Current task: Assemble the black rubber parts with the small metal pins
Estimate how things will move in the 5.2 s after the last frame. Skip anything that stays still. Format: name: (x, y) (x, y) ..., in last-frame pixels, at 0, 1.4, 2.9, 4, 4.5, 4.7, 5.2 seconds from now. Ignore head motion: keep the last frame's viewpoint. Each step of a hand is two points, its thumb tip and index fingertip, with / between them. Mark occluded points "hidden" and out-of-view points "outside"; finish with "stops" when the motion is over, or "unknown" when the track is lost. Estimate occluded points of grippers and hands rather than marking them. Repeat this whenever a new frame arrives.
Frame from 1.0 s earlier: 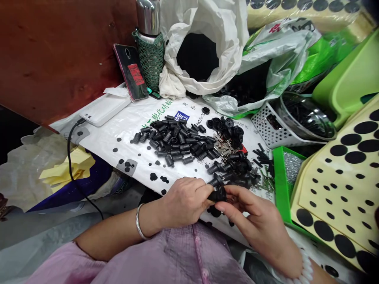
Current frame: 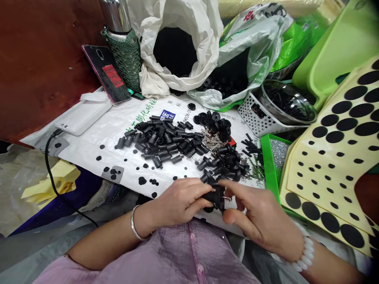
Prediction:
small metal pin: hidden hidden hidden (268, 182) (275, 175) (265, 170) (236, 176)
black rubber disc: hidden hidden hidden hidden (229, 127) (233, 156) (228, 174)
left hand: (212, 201)/(214, 193) (213, 205)/(212, 202) (205, 186)/(206, 167) (226, 136)/(226, 138) (238, 130)/(235, 125) (232, 149)/(235, 148) (229, 172)/(229, 164)
right hand: (223, 215)/(220, 191) (222, 209)/(215, 185) (246, 154)/(244, 157) (283, 189)/(272, 185) (287, 184)/(281, 179) (280, 180)/(270, 176) (250, 184)/(237, 182)

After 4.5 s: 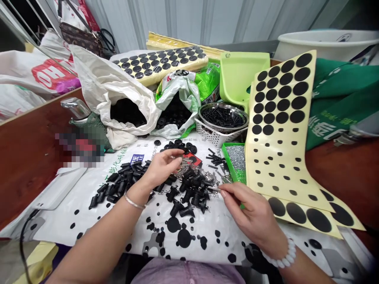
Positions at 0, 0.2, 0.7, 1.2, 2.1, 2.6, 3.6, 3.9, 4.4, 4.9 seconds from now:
small metal pin: (214, 189) (194, 191) (179, 203) (178, 208) hidden hidden (182, 228) (198, 213) (198, 212) (187, 212)
black rubber disc: (176, 157) (175, 184) (174, 202) (174, 208) (177, 219) (177, 231) (178, 230) (194, 214) (194, 213) (184, 212)
black rubber cylinder: hidden hidden hidden hidden hidden hidden hidden (155, 188) (159, 195) (167, 211)
left hand: (180, 158)/(183, 152) (169, 180)/(178, 175) (171, 202)/(178, 192) (172, 203)/(179, 196) (172, 226)/(175, 237) (173, 232)/(176, 247) (177, 233)/(182, 240) (159, 193)/(160, 187) (157, 199)/(159, 191) (162, 219)/(167, 206)
right hand: (224, 193)/(219, 191) (205, 195)/(199, 194) (188, 207)/(183, 208) (183, 213)/(178, 209) (181, 222)/(177, 225) (175, 245)/(167, 222) (186, 231)/(182, 230) (202, 217)/(198, 213) (202, 216)/(199, 212) (193, 216)/(189, 212)

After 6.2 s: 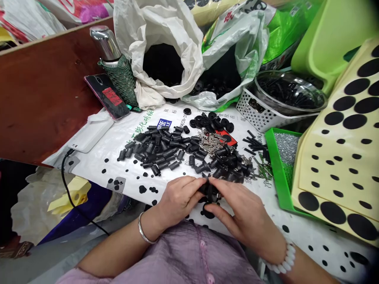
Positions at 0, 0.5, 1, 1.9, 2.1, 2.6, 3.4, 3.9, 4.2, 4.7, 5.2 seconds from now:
small metal pin: (217, 195) (213, 197) (209, 198) (204, 207) (207, 204) (206, 211) (205, 223) (187, 183) (193, 188) (198, 190) (201, 200)
black rubber disc: (211, 192) (206, 205) (204, 199) (197, 207) (200, 203) (201, 208) (199, 221) (187, 186) (193, 192) (198, 194) (202, 202)
black rubber cylinder: (204, 189) (198, 202) (198, 200) (188, 208) (193, 202) (193, 205) (188, 216) hidden hidden hidden hidden
left hand: (202, 192)/(206, 181) (200, 204)/(196, 204) (191, 202)/(194, 201) (191, 217)/(190, 213) (191, 205)/(191, 200) (200, 213)/(197, 213) (194, 224)/(184, 222) (190, 193)/(197, 186) (196, 200)/(202, 178) (197, 218)/(199, 175) (198, 210)/(216, 190)
right hand: (210, 205)/(211, 180) (209, 210)/(197, 196) (196, 208)/(201, 196) (192, 223)/(199, 213) (192, 214)/(212, 222) (208, 213)/(195, 193) (194, 232)/(199, 214) (198, 212)/(198, 194) (199, 199)/(193, 190) (207, 201)/(200, 197) (207, 202)/(198, 209)

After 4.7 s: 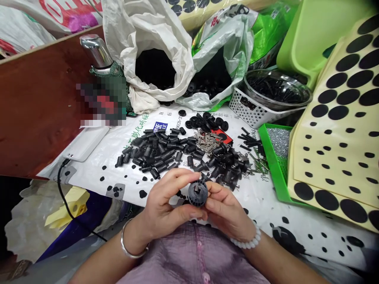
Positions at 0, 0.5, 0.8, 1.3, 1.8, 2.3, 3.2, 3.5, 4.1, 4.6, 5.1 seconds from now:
small metal pin: (197, 190) (201, 199) (199, 202) (194, 205) (192, 198) (188, 207) hidden hidden hidden hidden hidden
black rubber disc: (198, 193) (202, 202) (200, 207) (197, 209) (193, 201) (189, 210) (184, 193) (187, 189) (185, 180) (181, 179) (190, 179)
black rubber cylinder: hidden hidden hidden hidden hidden hidden (193, 199) (194, 193) (190, 186) (185, 182) (195, 189)
left hand: (198, 217)/(198, 175) (199, 209)/(215, 188) (198, 209)/(214, 194) (192, 210)/(211, 194) (194, 204)/(203, 186) (187, 212)/(201, 196) (179, 205)/(186, 181) (183, 200)/(191, 181) (181, 189)/(185, 172) (180, 187)/(183, 172) (187, 191)/(176, 156)
right hand: (207, 200)/(200, 197) (207, 201)/(199, 209) (206, 205)/(200, 216) (207, 205)/(198, 220) (194, 207)/(191, 203) (195, 213)/(188, 223) (194, 200)/(184, 199) (194, 197)/(187, 193) (192, 183)/(191, 197) (186, 183)/(190, 195) (197, 183)/(190, 192)

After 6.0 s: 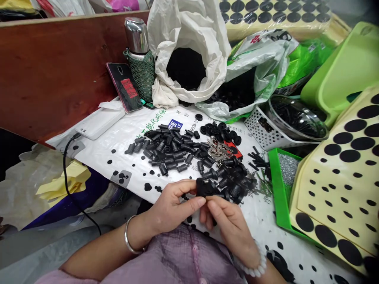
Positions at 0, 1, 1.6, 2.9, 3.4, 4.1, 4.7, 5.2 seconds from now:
black rubber disc: (202, 188) (212, 220) (209, 196) hidden hidden hidden hidden hidden
black rubber cylinder: (210, 191) (202, 216) (203, 196) hidden hidden hidden hidden hidden
small metal pin: hidden hidden hidden (204, 183) (204, 184) (272, 197) (283, 199) (260, 191)
black rubber disc: hidden hidden hidden hidden hidden hidden (229, 150) (239, 187)
left hand: (205, 199)/(207, 198) (203, 221)/(203, 221) (203, 203)/(208, 195) (206, 184)/(212, 180) (206, 185)/(212, 182) (223, 139)/(220, 136) (226, 152)/(225, 143) (236, 191)/(243, 180)
right hand: (210, 203)/(201, 215) (215, 232)/(202, 197) (214, 200)/(205, 189) (217, 155)/(218, 149) (216, 154)/(217, 150) (286, 204)/(276, 204) (295, 203)/(288, 196) (273, 201)/(266, 195)

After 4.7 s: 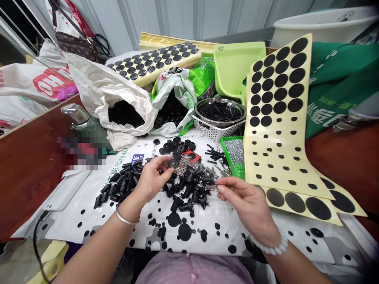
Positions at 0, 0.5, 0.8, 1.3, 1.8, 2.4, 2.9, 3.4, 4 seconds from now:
small metal pin: (212, 187) (183, 193) (174, 199) (181, 204) (184, 210) hidden hidden (184, 214) (203, 201)
black rubber disc: (174, 163) (180, 194) (176, 198) (178, 204) (181, 212) (181, 213) (179, 215) (181, 215) (200, 202)
left hand: (170, 167)/(170, 159) (178, 199)/(181, 186) (175, 205)/(180, 191) (178, 210)/(182, 196) (178, 216)/(188, 204) (177, 213)/(188, 209) (176, 213)/(186, 214) (180, 216)/(188, 221) (160, 184)/(166, 181)
right hand: (218, 186)/(217, 183) (194, 195)/(187, 193) (185, 200)/(179, 200) (183, 204)/(180, 200) (186, 211)/(184, 211) (179, 224)/(173, 204) (173, 231)/(171, 205) (186, 218)/(181, 216) (206, 205)/(205, 202)

